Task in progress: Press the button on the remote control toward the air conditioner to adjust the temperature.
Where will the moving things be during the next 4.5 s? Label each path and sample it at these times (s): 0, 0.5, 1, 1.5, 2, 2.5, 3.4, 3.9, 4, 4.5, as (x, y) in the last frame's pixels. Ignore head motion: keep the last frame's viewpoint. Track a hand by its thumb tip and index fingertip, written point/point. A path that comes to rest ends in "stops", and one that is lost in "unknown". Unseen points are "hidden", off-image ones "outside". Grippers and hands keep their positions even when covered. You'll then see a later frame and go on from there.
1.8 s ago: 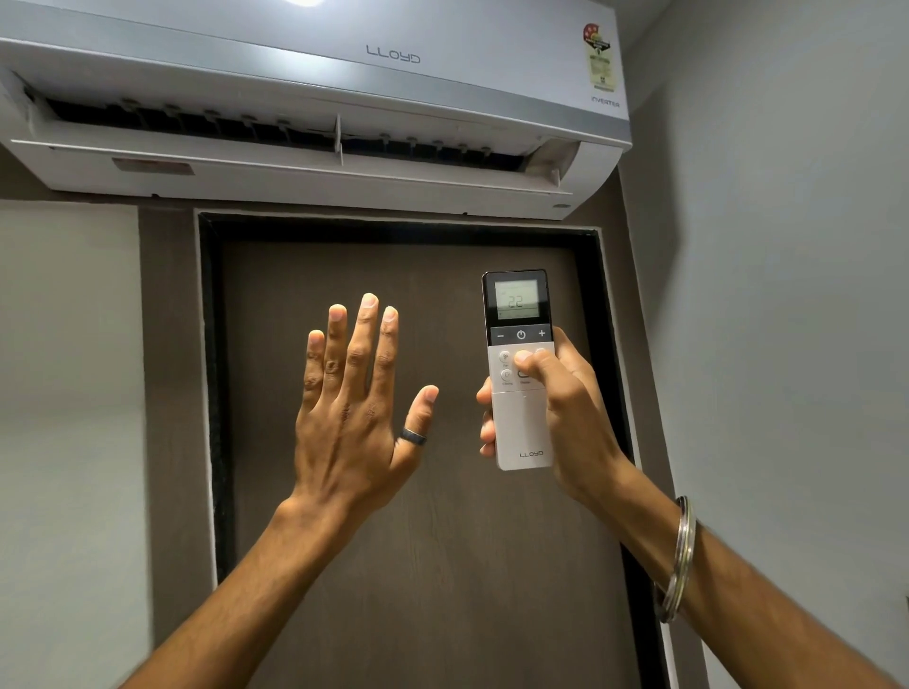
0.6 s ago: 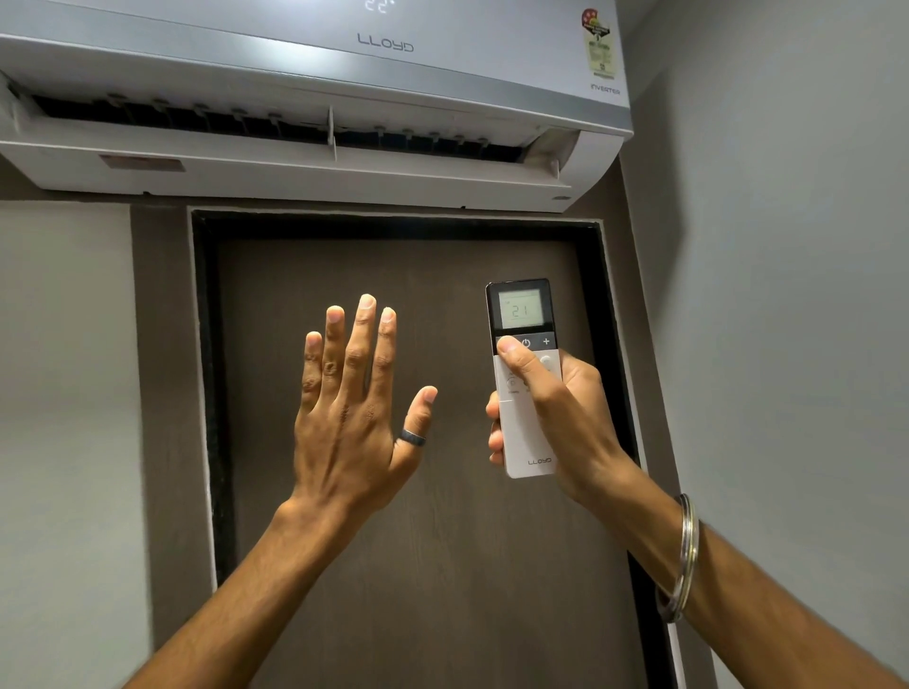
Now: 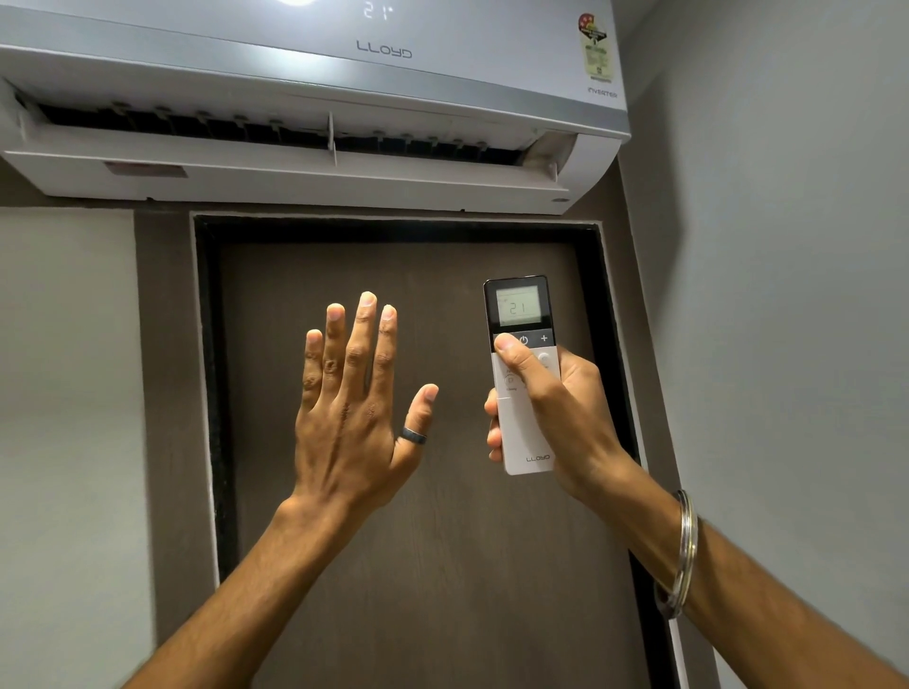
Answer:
white air conditioner remote control: (524, 374) (530, 377) (536, 381) (534, 380) (537, 374) (549, 371) (557, 372) (560, 373) (562, 371) (597, 452)
left hand: (426, 380)/(378, 306) (432, 383)/(384, 308) (438, 383)/(391, 308) (436, 382)/(390, 310) (439, 380)/(392, 307) (449, 379)/(402, 305) (459, 382)/(416, 313) (467, 382)/(426, 317) (470, 380)/(429, 314) (530, 467)/(492, 405)
right hand: (501, 337)/(505, 367) (507, 340)/(512, 372) (515, 341)/(519, 371) (512, 342)/(516, 374) (517, 336)/(520, 369) (529, 334)/(533, 364) (538, 339)/(541, 368) (541, 341)/(543, 372) (543, 339)/(544, 370) (580, 452)/(604, 444)

